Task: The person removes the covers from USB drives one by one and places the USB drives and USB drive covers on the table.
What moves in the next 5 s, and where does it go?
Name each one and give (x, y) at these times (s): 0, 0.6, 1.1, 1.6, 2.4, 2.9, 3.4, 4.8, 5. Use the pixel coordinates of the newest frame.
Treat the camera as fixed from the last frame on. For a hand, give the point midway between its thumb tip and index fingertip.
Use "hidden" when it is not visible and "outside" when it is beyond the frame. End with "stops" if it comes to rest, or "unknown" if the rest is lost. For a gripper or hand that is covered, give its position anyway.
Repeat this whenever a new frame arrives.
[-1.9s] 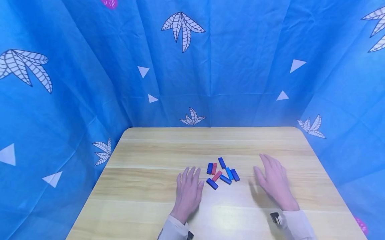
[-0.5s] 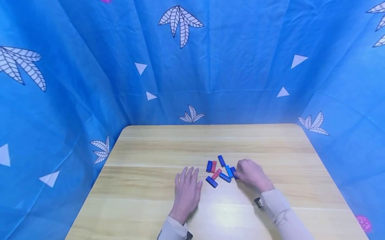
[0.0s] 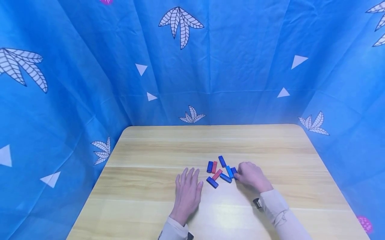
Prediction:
dark blue USB drive: (235, 173) (236, 172) (238, 172) (239, 167) (236, 157) (230, 157) (224, 159) (217, 168) (217, 169)
dark blue USB cover: (233, 169) (235, 168) (237, 169) (239, 163) (235, 153) (228, 153) (223, 154) (214, 163) (214, 164)
left hand: (197, 177) (198, 177) (198, 177) (199, 176) (202, 168) (208, 164) (211, 163) (212, 165) (212, 166)
right hand: (236, 178) (236, 177) (237, 179) (239, 174) (235, 164) (229, 164) (224, 167) (217, 175) (217, 176)

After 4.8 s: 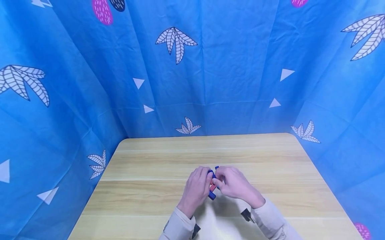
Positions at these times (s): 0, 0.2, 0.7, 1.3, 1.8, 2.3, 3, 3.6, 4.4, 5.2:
dark blue USB drive: (214, 176) (214, 177) (213, 178) (213, 179) (215, 179) (215, 179) (218, 179) (219, 179) (221, 180) (223, 177)
left hand: (209, 173) (209, 175) (209, 178) (211, 178) (212, 178) (212, 178) (215, 178) (215, 178) (217, 178) (220, 176)
right hand: (214, 184) (213, 184) (214, 186) (213, 187) (213, 188) (217, 187) (219, 187) (218, 188) (221, 188) (221, 185)

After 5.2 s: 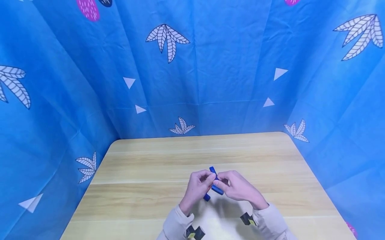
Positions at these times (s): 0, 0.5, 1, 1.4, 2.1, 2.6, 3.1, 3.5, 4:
dark blue USB drive: (217, 179) (217, 179) (237, 173) (237, 160) (253, 145) (258, 145) (256, 152) stops
dark blue USB cover: hidden hidden (181, 153) (184, 160) (185, 164) stops
left hand: (214, 178) (214, 178) (177, 150) (182, 157) (182, 163) (183, 164) stops
right hand: (215, 187) (215, 188) (236, 179) (235, 164) (252, 147) (256, 146) (255, 154) stops

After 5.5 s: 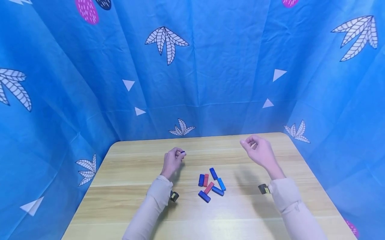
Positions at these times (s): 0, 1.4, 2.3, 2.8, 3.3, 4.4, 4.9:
left hand: (182, 153) (183, 156) (182, 157) (180, 151) (176, 156) (182, 171) (184, 173)
right hand: (241, 143) (236, 168) (240, 169) (240, 168) (235, 166) (220, 176) (218, 186)

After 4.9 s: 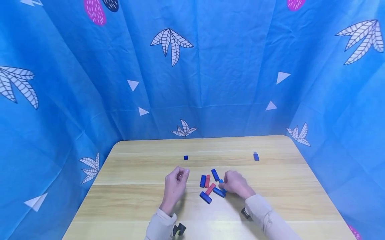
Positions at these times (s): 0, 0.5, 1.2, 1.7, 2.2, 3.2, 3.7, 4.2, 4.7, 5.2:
light blue USB drive: (222, 185) (223, 183) (225, 176) (223, 168) (217, 168) (217, 174) (215, 174) (228, 176) (240, 153) (247, 144)
light blue USB cover: (221, 181) (222, 181) (223, 173) (220, 165) (214, 165) (214, 171) hidden hidden hidden (193, 150)
left hand: (186, 173) (187, 174) (191, 173) (199, 168) (208, 166) (212, 170) (211, 172) (178, 149) (190, 151) (190, 151)
right hand: (220, 187) (222, 188) (223, 179) (220, 172) (215, 171) (212, 179) (212, 184) (226, 184) (237, 160) (246, 149)

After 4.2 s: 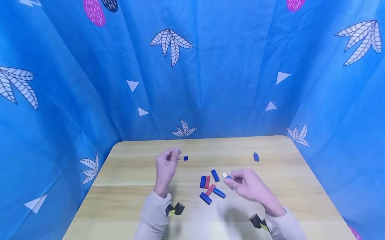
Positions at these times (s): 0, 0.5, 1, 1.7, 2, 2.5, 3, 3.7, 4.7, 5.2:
light blue USB drive: (228, 177) (240, 153) (246, 145) (250, 151) (250, 154) (250, 156) (250, 158) hidden hidden (250, 157)
left hand: (178, 150) (190, 151) (190, 151) (192, 156) (194, 157) (195, 157) (194, 157) (187, 154) stops
right hand: (226, 185) (237, 161) (246, 150) (249, 158) (249, 161) (248, 162) (250, 163) (246, 152) (233, 159) (228, 164)

